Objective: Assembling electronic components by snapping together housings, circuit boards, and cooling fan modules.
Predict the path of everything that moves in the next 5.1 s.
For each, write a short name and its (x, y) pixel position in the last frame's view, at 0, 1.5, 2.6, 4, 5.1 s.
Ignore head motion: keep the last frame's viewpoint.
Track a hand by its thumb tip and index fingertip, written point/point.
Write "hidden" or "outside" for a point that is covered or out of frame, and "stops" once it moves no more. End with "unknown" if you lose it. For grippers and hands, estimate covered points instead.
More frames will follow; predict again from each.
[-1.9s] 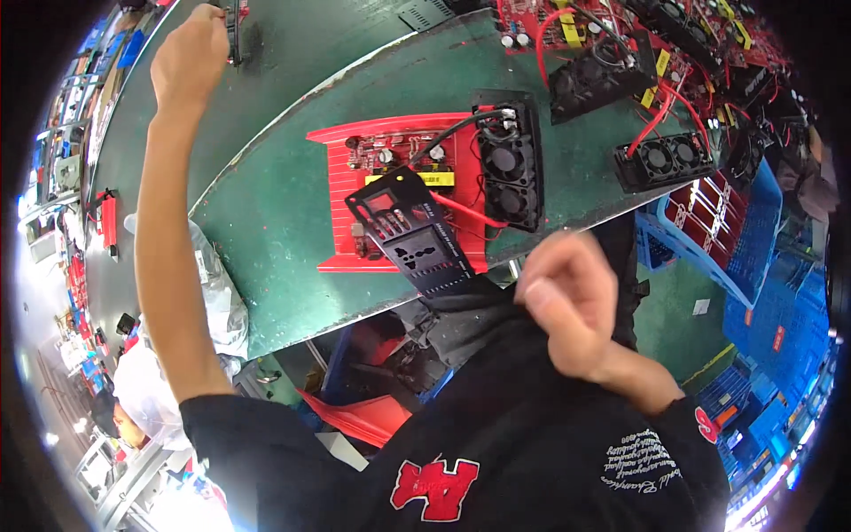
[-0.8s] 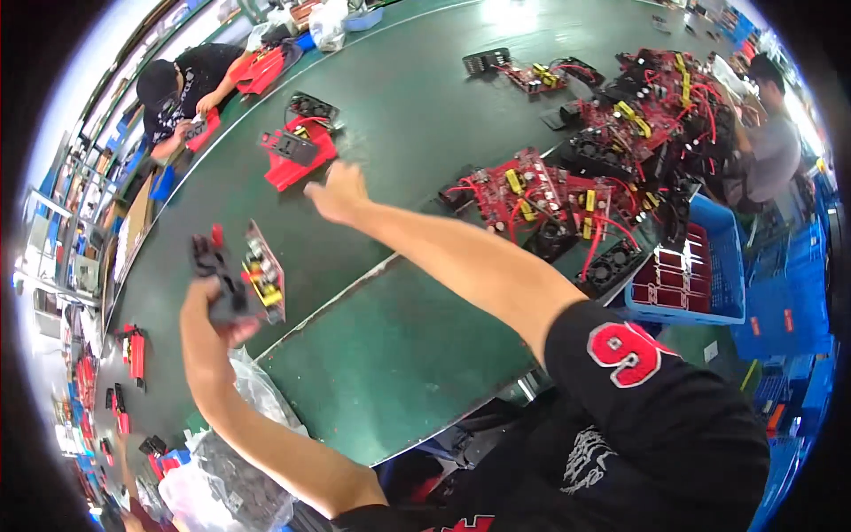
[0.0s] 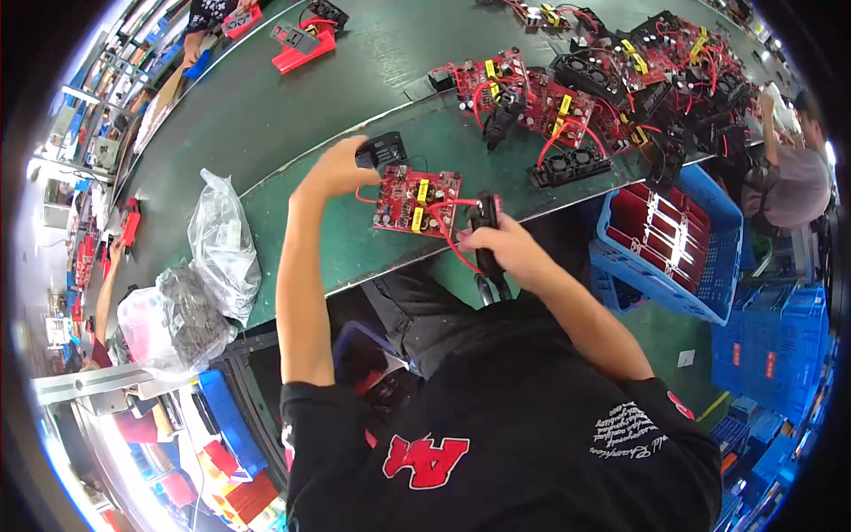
red housing with circuit board and fans installed: (306, 43) outside (243, 46) stops
red circuit board with fan and socket panels: (419, 202) (464, 209) (507, 196) (640, 294) (648, 389)
red circuit board with fan and socket panels: (545, 17) (545, 17) (545, 17) (452, 20) (501, 87)
left hand: (374, 165)/(363, 123) (351, 15)/(350, 22) (493, 200)/(492, 156) (433, 3)/(432, 2) (603, 221)/(603, 218)
right hand: (469, 235)/(465, 227) (523, 227)/(527, 229) (534, 232)/(535, 219) (670, 303)/(652, 273) (658, 419)/(663, 390)

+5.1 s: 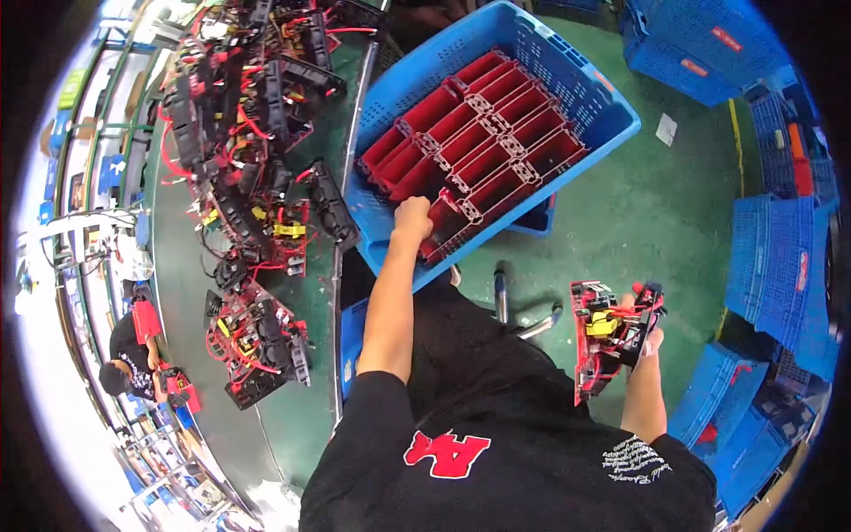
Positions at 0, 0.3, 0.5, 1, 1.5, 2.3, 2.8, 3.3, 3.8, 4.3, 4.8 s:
red circuit board with fan and socket panels: (606, 332) (599, 327) (598, 297) (486, 327) (392, 381) (408, 365) (402, 358) (412, 361) (400, 370) (400, 393) (401, 395)
red ribbed housing shell: (432, 233) (393, 279) (360, 431) (302, 455) (305, 435) (307, 409) (313, 407) (321, 425) (312, 434) stops
left hand: (422, 219)/(421, 214) (374, 297)/(371, 297) (332, 436)/(327, 422) (302, 470)/(303, 458) (326, 442)/(322, 435) (307, 431)/(311, 433) (308, 434)/(306, 438) (297, 404)/(290, 408) (293, 433)/(289, 435) (287, 412)/(281, 416) (289, 421)/(281, 415)
right hand: (648, 347)/(629, 305) (644, 345)/(619, 278) (620, 276)/(588, 237) (493, 320)/(453, 277) (421, 379)/(384, 353) (436, 358)/(384, 321) (434, 350)/(381, 314) (442, 353)/(411, 331) (425, 363)/(396, 335) (425, 391)/(394, 362) (421, 394)/(396, 363)

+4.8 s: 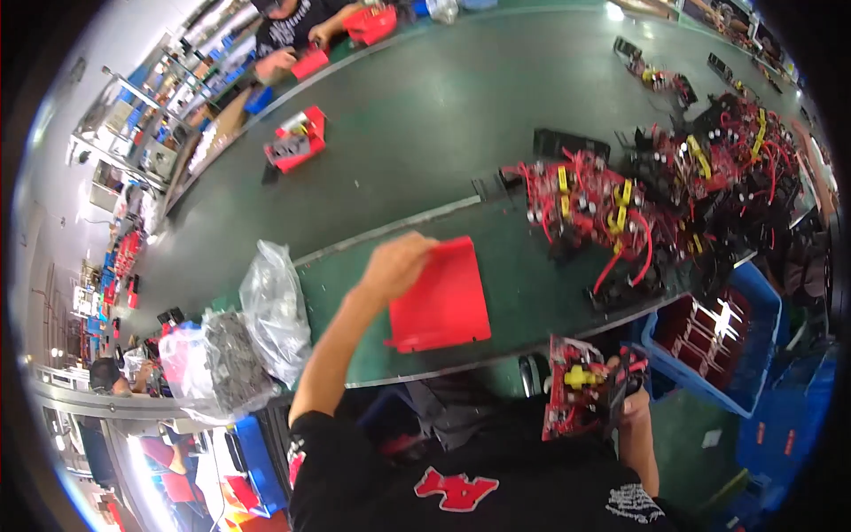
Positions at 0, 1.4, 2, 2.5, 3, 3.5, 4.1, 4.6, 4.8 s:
red circuit board with fan and socket panels: (582, 386) (575, 391) (586, 390) (574, 386) (573, 369) (554, 371) (545, 368) stops
red ribbed housing shell: (439, 297) (433, 282) (374, 275) (454, 322) (460, 330) (455, 335) (454, 341) stops
left hand: (430, 257)/(435, 244) (464, 324)/(452, 289) (333, 316)/(351, 326) (466, 367)/(434, 359) (464, 378)/(425, 364) (436, 378)/(393, 346) (450, 392)/(383, 349) (443, 374)/(387, 349) (445, 378)/(385, 350)
right hand: (625, 407)/(610, 367) (615, 410)/(603, 368) (625, 416)/(619, 362) (613, 411)/(598, 369) (613, 397)/(597, 352) (586, 413)/(586, 371) (574, 418)/(579, 382) (568, 424)/(572, 391) (566, 425)/(571, 391)

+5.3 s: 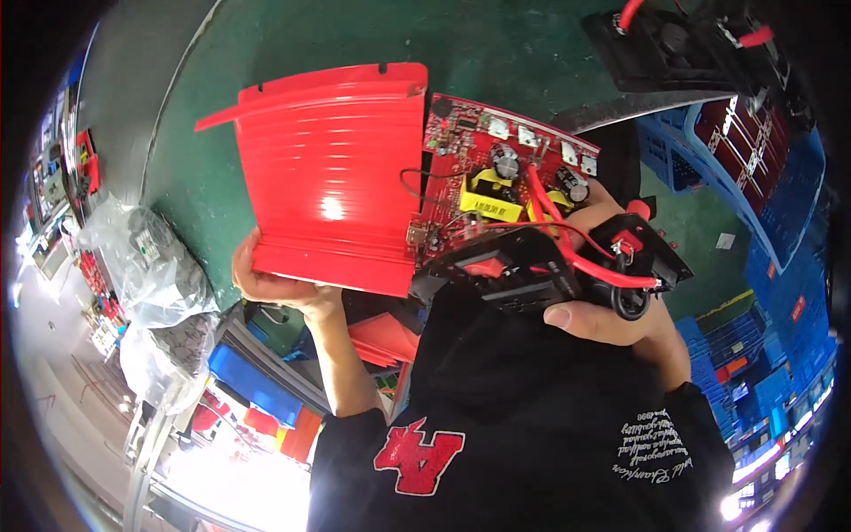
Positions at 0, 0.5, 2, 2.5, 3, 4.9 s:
red circuit board with fan and socket panels: (505, 193) (516, 179) (504, 194) (460, 207) (136, 439) (132, 66)
red ribbed housing shell: (332, 177) (316, 177) (326, 178) (313, 174) (300, 191) (142, 83)
left hand: (337, 265)/(248, 246) (321, 253)/(239, 251) (330, 255)/(238, 238) (345, 262)/(245, 238) (353, 261)/(245, 230) (157, 103)/(182, 83)
right hand: (550, 319)/(557, 240) (563, 320)/(562, 202) (556, 296)/(556, 222) (529, 304)/(522, 179) (414, 217)/(421, 145) (618, 159)/(650, 125)

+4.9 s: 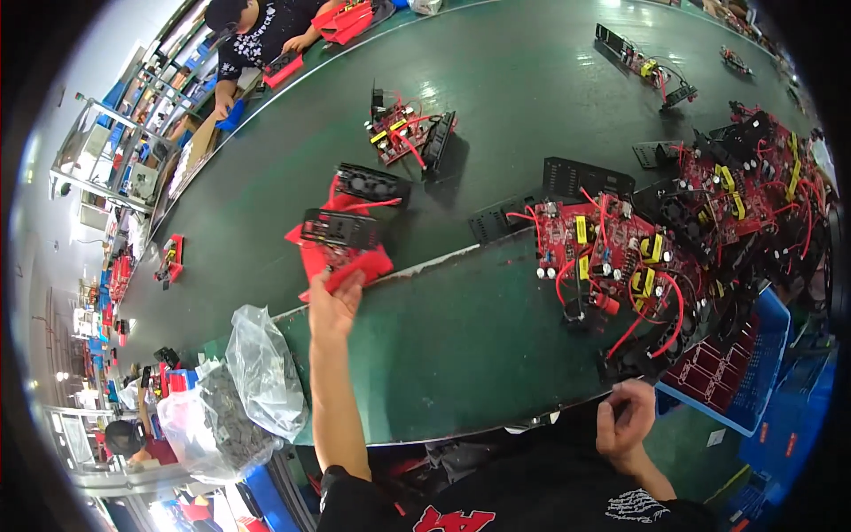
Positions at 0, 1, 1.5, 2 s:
red circuit board with fan and socket panels: (343, 237) (268, 127) stops
red ribbed housing shell: (340, 255) (267, 142) stops
red circuit board with fan and socket panels: (399, 132) (395, 166) (479, 388) (477, 404)
left hand: (327, 267)/(345, 265) (358, 272)/(390, 271) (377, 355)/(399, 354) (466, 349)/(463, 331)
right hand: (606, 407)/(622, 390) (396, 141)/(399, 138) (536, 376)/(533, 364) (551, 393)/(540, 391)

